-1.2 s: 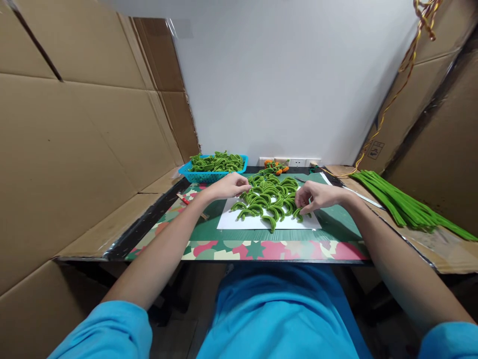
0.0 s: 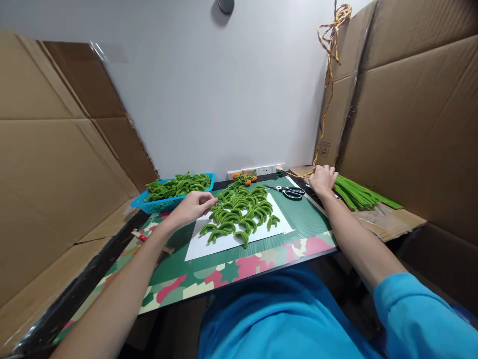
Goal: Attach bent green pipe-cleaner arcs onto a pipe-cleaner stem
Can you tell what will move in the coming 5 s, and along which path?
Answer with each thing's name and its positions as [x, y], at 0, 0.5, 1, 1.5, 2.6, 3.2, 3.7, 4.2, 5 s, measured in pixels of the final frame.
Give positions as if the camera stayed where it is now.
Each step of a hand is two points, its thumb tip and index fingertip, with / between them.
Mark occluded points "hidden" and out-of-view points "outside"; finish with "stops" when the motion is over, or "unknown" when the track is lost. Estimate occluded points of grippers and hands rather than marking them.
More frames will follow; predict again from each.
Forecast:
long green pipe cleaner: hidden hidden [329, 185] [329, 185] [264, 181] [257, 180] [258, 174] [262, 178] [268, 176]
left hand: [223, 201]/[215, 210] [223, 200]/[215, 209] [224, 203]/[216, 211] [225, 203]/[218, 211] [225, 195]/[226, 187] [227, 198]/[224, 210] [235, 198]/[236, 210] [251, 211]/[253, 220] [256, 219]/[257, 224]
right hand: [315, 174]/[315, 172] [322, 180]/[322, 176] [320, 183]/[323, 178] [319, 182]/[324, 179] [262, 184]/[261, 184] [257, 182]/[263, 188] [265, 170]/[248, 170] [253, 179]/[244, 166] [241, 192]/[244, 197]

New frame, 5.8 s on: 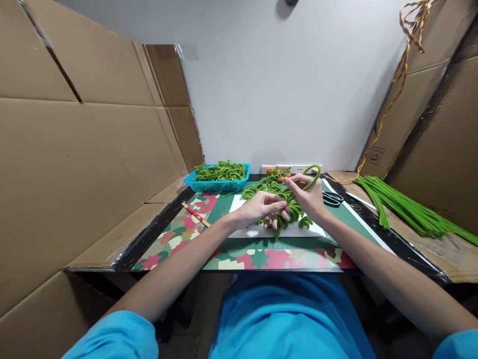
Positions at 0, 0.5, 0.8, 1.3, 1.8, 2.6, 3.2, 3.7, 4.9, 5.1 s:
long green pipe cleaner: [318, 169] [326, 187] [307, 189] [310, 188] [308, 184] [304, 185] [301, 183] [296, 178] stops
left hand: [291, 204]/[286, 213] [282, 189]/[278, 200] [277, 184]/[273, 194] [279, 185]/[273, 196] [278, 186]/[273, 194] [277, 186]/[273, 194] [276, 187]/[270, 195] [272, 185]/[266, 191] [278, 190]/[272, 194] [278, 190]/[272, 194]
right hand: [283, 180]/[284, 186] [283, 189]/[280, 191] [279, 198]/[278, 186] [284, 191]/[279, 185] [282, 187]/[283, 186] [282, 188]/[283, 187] [284, 186]/[283, 185] [293, 176]/[289, 177] [300, 176]/[290, 177] [299, 174]/[291, 173]

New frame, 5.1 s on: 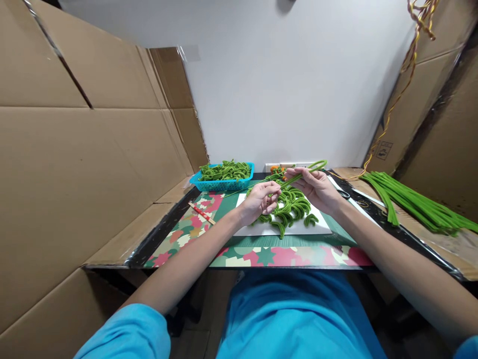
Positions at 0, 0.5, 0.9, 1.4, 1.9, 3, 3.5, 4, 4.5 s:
long green pipe cleaner: [302, 175] [300, 173] [296, 174] [300, 172] [298, 173] [286, 166] [288, 174] [278, 177] [273, 177]
left hand: [282, 187]/[277, 191] [282, 185]/[275, 190] [283, 185]/[277, 190] [283, 187]/[278, 193] [279, 184]/[275, 191] [269, 175]/[264, 182] [273, 177]/[268, 185] [261, 173]/[257, 181] [257, 173]/[252, 182]
right hand: [303, 170]/[295, 170] [314, 160]/[307, 160] [315, 159]/[310, 159] [302, 169]/[295, 165] [296, 177]/[289, 170] [293, 185]/[291, 192] [308, 170]/[313, 167] [297, 184]/[297, 188] [296, 186]/[289, 186]

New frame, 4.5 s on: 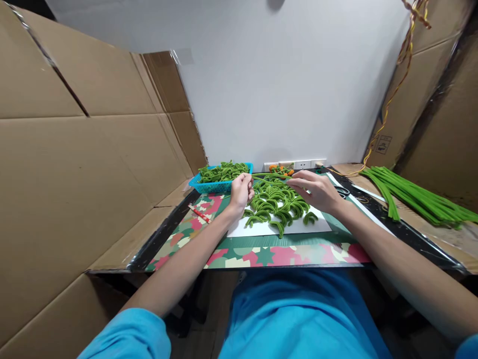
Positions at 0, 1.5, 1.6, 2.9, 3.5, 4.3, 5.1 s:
right hand: [293, 185]/[286, 186] [289, 187]/[290, 189] [290, 186]/[291, 189] [290, 187]/[295, 193] [287, 189]/[290, 194] [284, 192]/[284, 193] [284, 191]/[292, 198]

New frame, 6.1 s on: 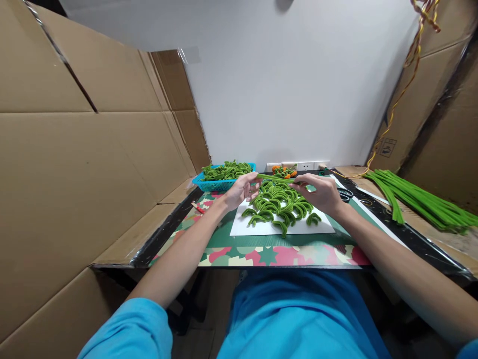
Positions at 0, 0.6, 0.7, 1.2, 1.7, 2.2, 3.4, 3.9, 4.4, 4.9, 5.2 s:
long green pipe cleaner: [276, 179] [268, 181] [268, 181] [272, 182] [273, 180] [273, 182] [325, 175] [303, 177] [289, 181] stops
left hand: [260, 173]/[259, 181] [274, 181]/[276, 183] [276, 182]/[277, 184] [282, 188]/[281, 186] [281, 185]/[280, 187] [280, 184]/[277, 189] [215, 160]/[225, 163] [297, 193]/[300, 181] [290, 189]/[284, 193] [287, 185]/[282, 195] [286, 187]/[282, 195]
right hand: [293, 185]/[293, 185] [287, 193]/[287, 194] [289, 191]/[287, 193] [288, 191]/[282, 190] [288, 191]/[283, 191] [289, 190]/[285, 191] [332, 166]/[338, 163] [309, 172]/[312, 167] [300, 177]/[305, 174] [293, 178]/[296, 177] [293, 181]/[297, 176]

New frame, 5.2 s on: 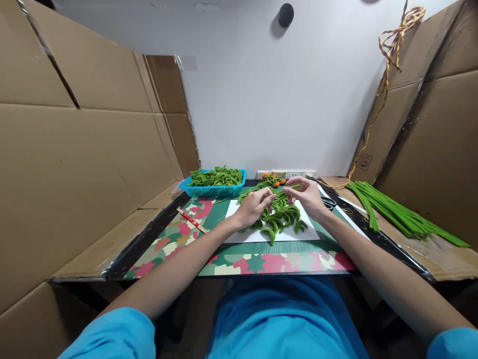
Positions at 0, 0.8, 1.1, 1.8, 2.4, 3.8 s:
long green pipe cleaner: [279, 190] [285, 193] [290, 190] [280, 185] [265, 181] [260, 180]
black-handled scissors: [326, 201] [326, 201] [319, 200] [314, 198] [300, 183] [287, 187]
left hand: [277, 196]/[272, 203] [280, 200]/[277, 206] [278, 199]/[275, 205] [271, 190]/[269, 199] [258, 184]/[259, 189] [254, 184]/[255, 186]
right hand: [283, 190]/[287, 186] [286, 184]/[287, 191] [301, 174]/[294, 185] [318, 202]/[315, 195] [304, 189]/[303, 174] [292, 196]/[290, 184]

